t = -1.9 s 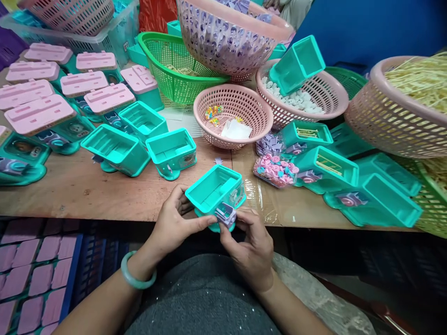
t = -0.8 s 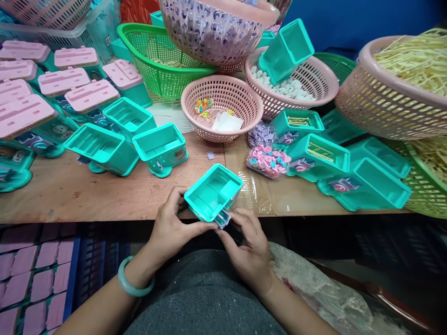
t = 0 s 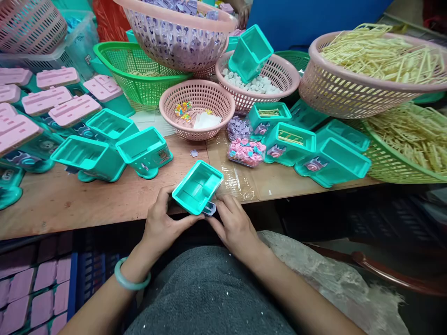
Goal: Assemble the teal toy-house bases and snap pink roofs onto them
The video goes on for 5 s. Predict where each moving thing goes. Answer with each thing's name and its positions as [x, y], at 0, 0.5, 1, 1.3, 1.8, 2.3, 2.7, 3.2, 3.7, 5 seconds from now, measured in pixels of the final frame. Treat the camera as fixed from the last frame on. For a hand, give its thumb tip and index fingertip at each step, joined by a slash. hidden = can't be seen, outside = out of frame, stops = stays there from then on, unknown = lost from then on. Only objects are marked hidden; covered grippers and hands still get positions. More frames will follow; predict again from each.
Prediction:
teal toy-house base: [198, 188] [199, 190] [200, 190] [199, 189] [190, 189] [190, 187] [191, 189] [195, 190] [188, 186] [202, 180]
purple toy door: [210, 208] [209, 212] [209, 212] [204, 210] [182, 197] [182, 194] [193, 209] [194, 213] [188, 206] [192, 178]
left hand: [201, 213]/[181, 192] [200, 214]/[184, 189] [203, 217]/[183, 185] [203, 217]/[177, 183] [185, 196]/[181, 177] [183, 192]/[178, 181] [196, 215]/[174, 181] [198, 214]/[172, 177] [188, 210]/[174, 175] [179, 166]/[187, 173]
right hand: [207, 214]/[206, 208] [214, 211]/[203, 189] [213, 211]/[203, 191] [208, 211]/[199, 191] [188, 199]/[196, 157] [186, 197]/[195, 166] [201, 207]/[198, 181] [201, 208]/[197, 198] [191, 209]/[188, 186] [242, 140]/[241, 146]

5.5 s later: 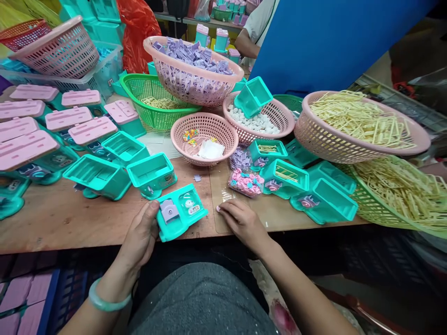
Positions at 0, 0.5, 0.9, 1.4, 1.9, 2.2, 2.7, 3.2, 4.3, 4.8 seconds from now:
teal toy-house base: [180, 211] [189, 211] [193, 212] [196, 212] [181, 213] [213, 202] [217, 197] stops
purple toy door: [169, 210] [194, 216] [201, 223] [196, 234] [174, 233] [205, 221] stops
small pink door ornament: [219, 208] [200, 219] [204, 223] [196, 238] [175, 236] [205, 223] [205, 221] [205, 221] hidden hidden
white-backed sticker sheet: hidden hidden hidden hidden hidden hidden hidden [209, 148] [238, 130] [281, 134]
left hand: [159, 199]/[168, 203] [184, 206]/[181, 200] [193, 213]/[184, 204] [194, 228]/[188, 198] [171, 225]/[168, 194] [198, 218]/[199, 185] [195, 155]/[192, 143] [184, 120]/[177, 120] [253, 114]/[244, 120] [288, 122]/[293, 115]
right hand: [223, 211]/[216, 211] [208, 219]/[205, 222] [210, 226]/[204, 227] [224, 225]/[222, 228] [197, 184]/[195, 187] [248, 161]/[242, 163] [182, 139]/[187, 136] [203, 145]/[206, 138] [253, 131]/[250, 147] [357, 113]/[340, 109]

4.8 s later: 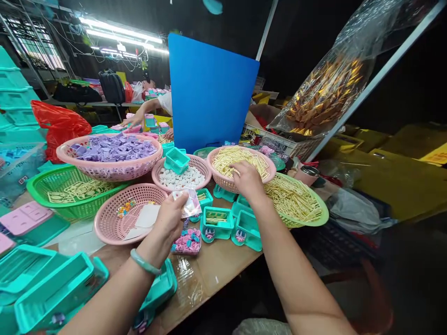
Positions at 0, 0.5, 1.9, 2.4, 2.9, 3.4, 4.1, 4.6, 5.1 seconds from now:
white-backed sticker sheet: [188, 203] hidden [256, 224] [252, 224] [172, 241] [52, 266] [8, 279] hidden hidden
yellow plastic parts frame: hidden hidden [250, 223] [247, 223] [199, 237] [46, 271] outside [70, 288] [141, 290]
thin yellow plastic frame: hidden hidden hidden [317, 200] [202, 229] hidden hidden hidden hidden
yellow accessory sprue: hidden hidden hidden hidden hidden [65, 199] [23, 225] [75, 282] [141, 287]
right hand: [231, 171]/[224, 169] [229, 166]/[222, 165] [293, 203]/[288, 200] [320, 187]/[309, 192] [199, 214]/[196, 216] [65, 205]/[68, 202] [9, 222]/[11, 218] [65, 292]/[83, 251] [157, 283]/[147, 284]

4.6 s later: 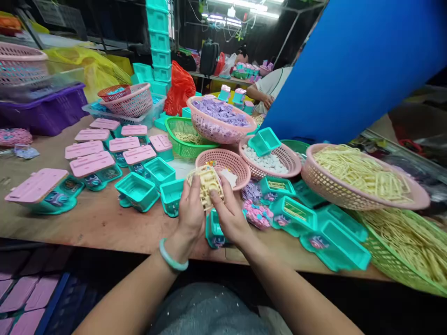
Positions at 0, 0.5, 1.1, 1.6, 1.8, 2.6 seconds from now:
teal toy-house base: [216, 229] [229, 226] [220, 223] [214, 222] [227, 216] [231, 219]
yellow plastic parts frame: [205, 187] [231, 218] [219, 217] [234, 215] [242, 214] hidden
yellow accessory sprue: [208, 185] [231, 216] [220, 217] hidden hidden hidden
left hand: [199, 172]/[202, 169] [229, 239]/[222, 196] [222, 236]/[221, 199] [219, 232]/[218, 199] [243, 251]/[250, 222] outside
right hand: [213, 186]/[211, 169] [244, 220]/[235, 217] [227, 222]/[222, 219] [219, 218]/[212, 218] [252, 241]/[240, 233] outside

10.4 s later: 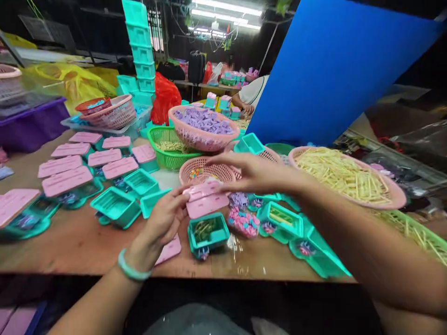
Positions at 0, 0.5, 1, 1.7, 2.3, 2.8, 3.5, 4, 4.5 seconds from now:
teal toy-house base: [208, 234] [208, 236] [204, 242] [196, 244] [194, 249] hidden hidden [246, 247] hidden
purple toy door: [203, 253] [203, 257] [200, 258] [196, 258] [191, 256] hidden hidden hidden hidden
yellow plastic parts frame: [207, 230] [207, 225] [203, 233] [193, 235] hidden hidden hidden hidden hidden
pink toy roof: [206, 198] [240, 215] [226, 216] [211, 231] [198, 232] [199, 231] [199, 230] [232, 233] hidden
left hand: [194, 191]/[196, 182] [205, 251]/[196, 214] [199, 249]/[197, 234] [185, 218]/[191, 213] [189, 226]/[195, 216] unknown
right hand: [219, 169]/[208, 151] [231, 229]/[232, 195] [219, 230]/[221, 196] [206, 252]/[206, 210] [197, 257]/[192, 214] unknown

